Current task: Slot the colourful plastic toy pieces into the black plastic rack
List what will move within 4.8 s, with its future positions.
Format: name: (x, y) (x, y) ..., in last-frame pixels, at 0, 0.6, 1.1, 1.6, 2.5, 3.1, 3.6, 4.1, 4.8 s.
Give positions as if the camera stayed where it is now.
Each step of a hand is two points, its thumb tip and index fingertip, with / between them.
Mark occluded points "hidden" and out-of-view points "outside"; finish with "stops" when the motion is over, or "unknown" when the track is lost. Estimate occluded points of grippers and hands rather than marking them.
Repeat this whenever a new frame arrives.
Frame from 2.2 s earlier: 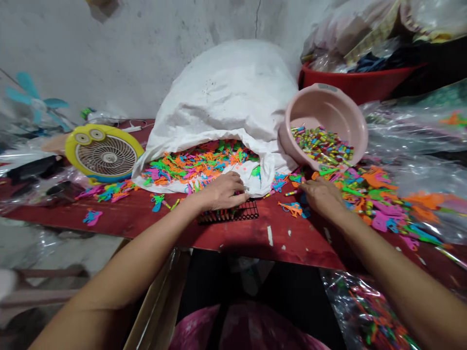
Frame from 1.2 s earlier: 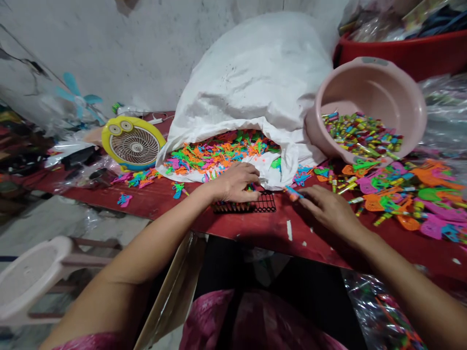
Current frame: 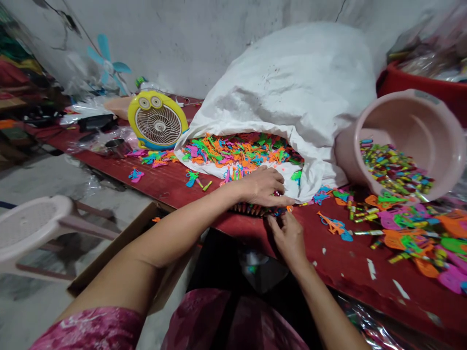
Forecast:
black plastic rack: (257, 209) (255, 209) (254, 210) (256, 208) (271, 208) (248, 216) (249, 214) stops
blue plastic toy piece: (279, 209) hidden hidden hidden (268, 202) stops
left hand: (295, 204)/(282, 199) (283, 209)/(282, 198) (283, 208)/(283, 199) (276, 209)/(277, 203) (267, 225)/(269, 216) (252, 225)/(246, 227) (249, 220)/(243, 229) (248, 218)/(242, 227) (249, 214)/(245, 217)

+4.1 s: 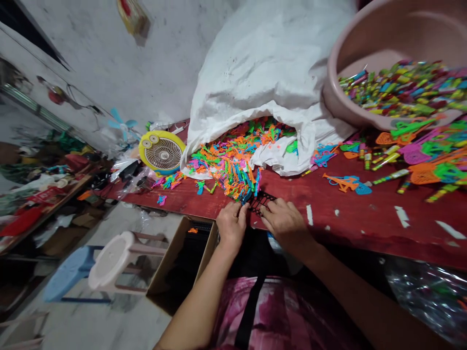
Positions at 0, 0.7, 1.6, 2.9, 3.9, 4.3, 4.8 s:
left hand: (246, 205)/(245, 214) (242, 201)/(243, 205) (243, 200)/(240, 211) (244, 200)/(242, 208) (260, 185)/(247, 159) (260, 184)/(248, 159) (256, 182)/(255, 160)
right hand: (263, 216)/(261, 211) (263, 216)/(261, 211) (263, 216)/(259, 209) (263, 216)/(260, 210) (264, 217)/(262, 211) (264, 218)/(261, 211) (306, 211)/(297, 202)

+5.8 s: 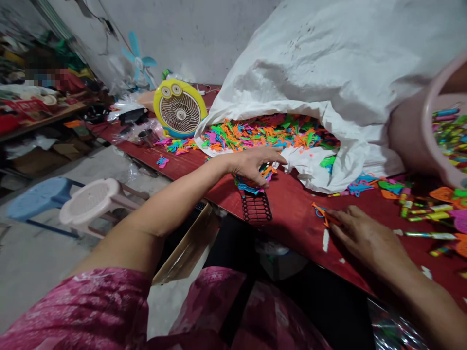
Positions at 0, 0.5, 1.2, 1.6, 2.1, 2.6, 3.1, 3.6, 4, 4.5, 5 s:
black plastic rack: (254, 197) (256, 197) (266, 200) (263, 199) (261, 199) (262, 202) stops
green and orange toy pieces: hidden hidden hidden (341, 225) (318, 220) (320, 211) (322, 201) (294, 195) (300, 188) (289, 189) (294, 197)
orange and blue toy pieces: hidden hidden hidden (381, 250) (371, 249) stops
left hand: (265, 186)/(288, 168) (267, 186)/(287, 167) (276, 192)/(304, 177) (274, 191)/(304, 177) (275, 191)/(302, 177) (275, 190)/(302, 175) (275, 190)/(302, 176) (279, 191)/(301, 176) (276, 192)/(294, 180) (278, 192)/(300, 177) (277, 191)/(300, 175)
right hand: (332, 222)/(328, 218) (443, 242)/(428, 231) (440, 236)/(426, 234) (349, 198)/(350, 181) (345, 216)/(335, 205) unknown

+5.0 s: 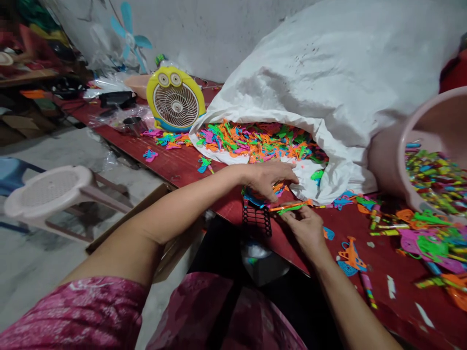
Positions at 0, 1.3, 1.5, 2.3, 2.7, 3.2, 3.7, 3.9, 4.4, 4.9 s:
black plastic rack: (256, 213) (254, 214) (255, 214) (255, 208) (257, 213) (262, 217) (264, 218) (262, 217) (262, 213) (273, 210)
green and orange toy pieces: (287, 207) (261, 215) (279, 209) (275, 203) (273, 200) (275, 199) (272, 198) (272, 198) (274, 194) hidden
left hand: (274, 200)/(296, 187) (274, 200)/(297, 188) (276, 202)/(298, 187) (277, 210)/(287, 193) (274, 206)/(277, 194) (275, 205)/(276, 196) (282, 212)/(281, 198) (282, 211)/(282, 199) (281, 200)/(275, 189) (306, 193)/(299, 170)
right hand: (279, 211)/(282, 209) (266, 213)/(266, 215) (273, 209)/(275, 214) unknown

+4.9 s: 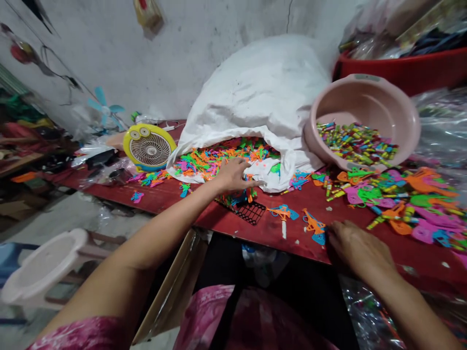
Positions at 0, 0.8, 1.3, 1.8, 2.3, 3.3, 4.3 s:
black plastic rack: (242, 207) (242, 211) (241, 210) (241, 210) (240, 210) (241, 210) (251, 204)
orange and blue toy pieces: (316, 228) (282, 206) (275, 202) (264, 205) (264, 204) (260, 208) (256, 202)
left hand: (258, 185)/(251, 169) (263, 191)/(268, 194) (260, 188)/(268, 195) (265, 186)/(266, 194) (271, 183)/(262, 195) (258, 204)/(253, 204) (261, 209)/(257, 209)
right hand: (331, 233)/(331, 238) (271, 214)/(276, 216) (268, 215)/(272, 221) (256, 214)/(260, 220) (255, 213)/(259, 219) (259, 219)/(254, 217) (336, 204)/(342, 199)

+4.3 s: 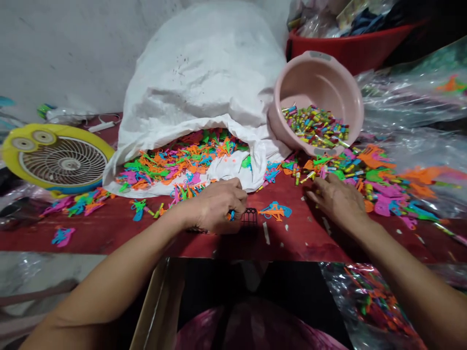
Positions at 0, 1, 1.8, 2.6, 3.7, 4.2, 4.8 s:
black plastic rack: (225, 220) hidden (236, 227) (230, 229) (213, 234) (219, 235) (218, 238)
orange and blue toy pieces: (231, 215) hidden (228, 222) (225, 222) hidden hidden hidden
pink and green toy pieces: hidden (267, 206) (253, 199) (243, 209) hidden (234, 222) (238, 217)
right hand: (309, 192)/(313, 187) (267, 212)/(263, 207) (247, 212)/(244, 206) (237, 215)/(243, 216) unknown

